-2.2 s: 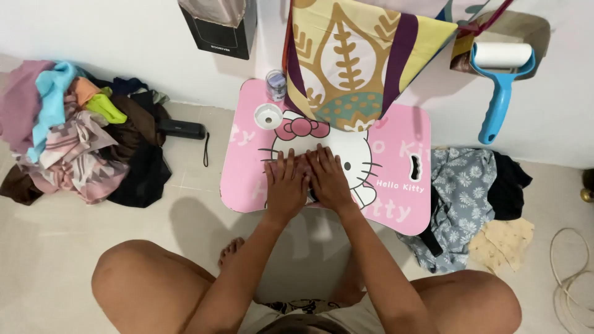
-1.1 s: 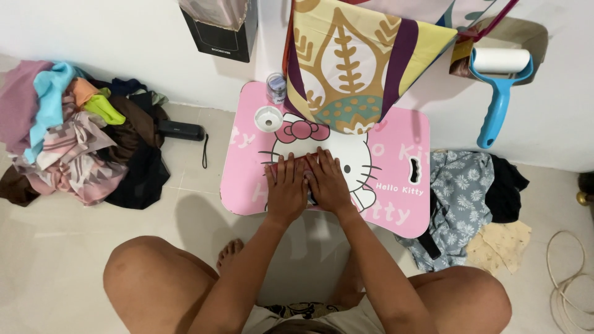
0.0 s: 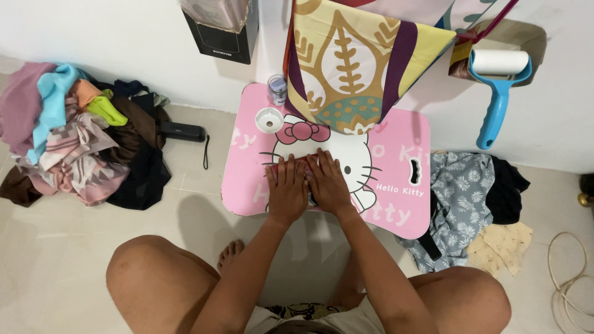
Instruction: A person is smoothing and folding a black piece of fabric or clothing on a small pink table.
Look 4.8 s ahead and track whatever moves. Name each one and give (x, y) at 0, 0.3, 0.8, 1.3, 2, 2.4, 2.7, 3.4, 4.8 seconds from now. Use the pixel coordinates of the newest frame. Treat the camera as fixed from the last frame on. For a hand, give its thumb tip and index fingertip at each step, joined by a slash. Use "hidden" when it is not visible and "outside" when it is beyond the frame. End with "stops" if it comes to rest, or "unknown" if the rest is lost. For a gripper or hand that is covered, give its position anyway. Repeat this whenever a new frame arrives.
dark red cloth in clear plastic packet: (305, 178) (306, 177) (305, 178) (304, 179) (302, 180) (299, 179) (298, 179) (301, 179) (371, 206)
left hand: (305, 178)/(303, 160) (304, 179)/(302, 160) (304, 178)/(302, 160) (304, 178)/(301, 159) (304, 178)/(301, 159) (296, 182)/(295, 160) (297, 185)/(294, 162) (297, 184)/(294, 162) (326, 189)/(307, 150)
right hand: (308, 176)/(308, 155) (308, 176)/(308, 155) (307, 176)/(308, 155) (307, 176)/(308, 155) (306, 175)/(307, 154) (300, 178)/(303, 154) (298, 180)/(296, 159) (297, 179)/(297, 158) (348, 181)/(357, 154)

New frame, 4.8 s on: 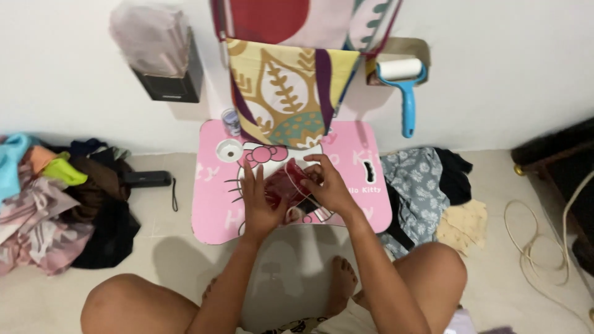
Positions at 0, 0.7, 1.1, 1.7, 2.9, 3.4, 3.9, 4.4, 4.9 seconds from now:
dark red cloth in clear plastic packet: (291, 190) (523, 192) outside outside (539, 293) stops
black cloth with white-patterned trim: (396, 221) (396, 221) (396, 221) (396, 221) (396, 221) (391, 200) (545, 146) (529, 219) (558, 202)
left hand: (287, 197)/(261, 166) (410, 169)/(396, 150) (510, 218)/(481, 195) (481, 248)/(478, 224) (469, 219)/(451, 223) (456, 176)/(456, 173) (454, 169)/(446, 153) (444, 225)/(438, 232) (423, 170)/(430, 167)
right hand: (302, 185)/(304, 161) (428, 186)/(442, 160) (518, 248)/(528, 246) outside (449, 282)/(454, 278) (370, 220)/(375, 212) (572, 163)/(571, 157) outside outside

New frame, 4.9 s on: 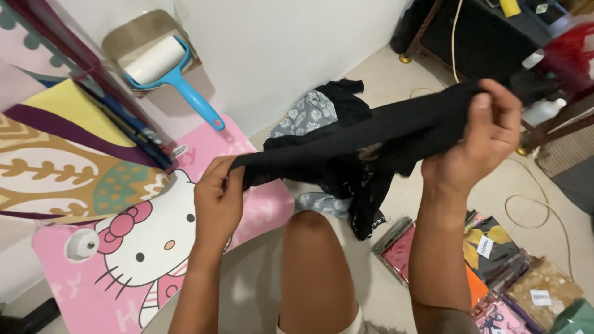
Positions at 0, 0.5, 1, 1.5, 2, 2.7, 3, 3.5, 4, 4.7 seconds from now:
black cloth with white-patterned trim: (357, 153) (309, 199) (260, 255) stops
black scarf with frayed edges: (345, 98) (345, 98) (345, 98) (350, 100) (377, 35) (349, 184) (275, 211) outside outside (99, 319)
left hand: (239, 173)/(249, 162) (290, 207)/(298, 196) (293, 204)/(269, 181) (294, 217)/(272, 194) (294, 215)/(271, 191) (305, 209)/(310, 209) (180, 234)/(197, 228) (58, 308)/(81, 288) (118, 308)/(119, 302) outside
right hand: (483, 99)/(486, 85) (331, 175)/(325, 147) (326, 150)/(326, 133) (350, 120)/(347, 127) (467, 39)/(462, 14) (366, 119)/(375, 107) (354, 125)/(360, 112) (219, 263)/(156, 234) (141, 242)/(142, 226) (203, 216)/(201, 205)

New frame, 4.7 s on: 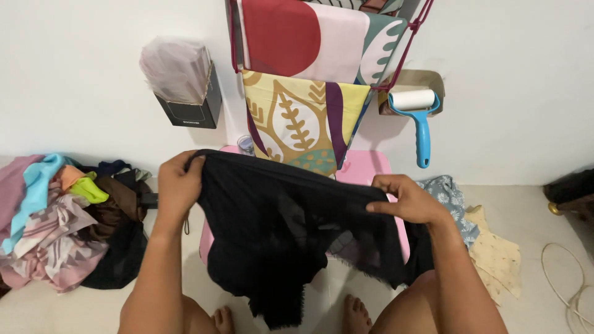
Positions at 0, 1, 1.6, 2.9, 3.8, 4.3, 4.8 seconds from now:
black scarf with frayed edges: (283, 227) (275, 234) (277, 244) (321, 239) (285, 257) (348, 249) (294, 255)
left hand: (202, 159)/(208, 154) (230, 156)/(238, 160) (279, 188)/(285, 195) (211, 199)/(220, 195) (297, 235)/(295, 228) (213, 217)/(225, 214) (262, 222)/(263, 197)
right hand: (369, 210)/(374, 202) (342, 197)/(345, 195) (337, 198)/(342, 197) (349, 309)/(354, 298) (332, 207)/(324, 194) (343, 312)/(349, 298) (374, 204)/(357, 190)

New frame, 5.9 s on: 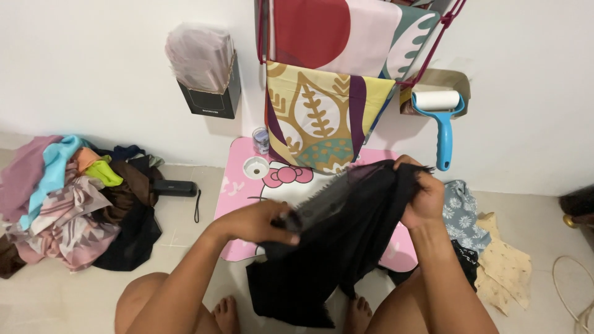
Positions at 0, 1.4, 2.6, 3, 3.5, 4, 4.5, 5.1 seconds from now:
black scarf with frayed edges: (329, 241) (306, 253) (306, 256) (304, 257) (306, 256) (305, 258) (305, 257) (329, 250)
left hand: (291, 242)/(289, 229) (284, 179)/(296, 166) (308, 208)/(317, 194) (311, 215)/(321, 177) (308, 203)/(314, 193) (311, 197)/(314, 192) (309, 204)/(316, 196) (305, 242)/(309, 231)
right hand: (407, 176)/(397, 169) (355, 182)/(350, 172) (336, 199)/(330, 185) (341, 194)/(332, 178) (340, 194)/(338, 172) (315, 223)/(321, 195) (334, 200)/(335, 190) (415, 207)/(419, 201)

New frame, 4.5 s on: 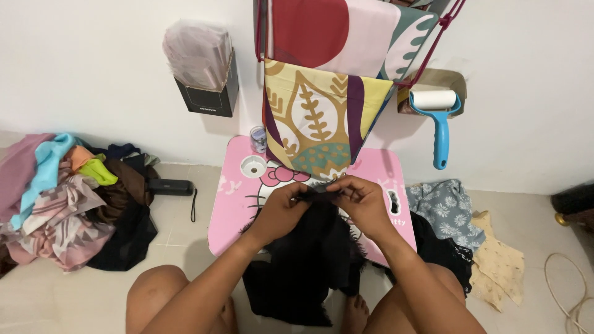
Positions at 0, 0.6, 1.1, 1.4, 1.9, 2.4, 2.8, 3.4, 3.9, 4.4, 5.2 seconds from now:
black scarf with frayed edges: (302, 258) (325, 251) (354, 252) (331, 244) (332, 263) (289, 230) (285, 218) (293, 244) (291, 262) (295, 258) (288, 251)
left hand: (306, 205)/(313, 197) (302, 243)/(306, 232) (255, 220)/(259, 209) (203, 193)/(206, 178) (142, 210)/(131, 167) (164, 161)/(164, 153) (159, 147)/(162, 139) (243, 170)/(230, 138) (320, 195)/(320, 180) (313, 180)/(313, 175) (288, 167)/(288, 159)
right hand: (331, 201)/(332, 191) (411, 208)/(415, 202) (515, 214)/(533, 218) (513, 221)/(526, 213) outside (413, 166)/(416, 143) (410, 164)/(416, 158) (357, 179)/(365, 156) (320, 189)/(318, 166) (317, 202)/(328, 199) (318, 223)/(318, 217)

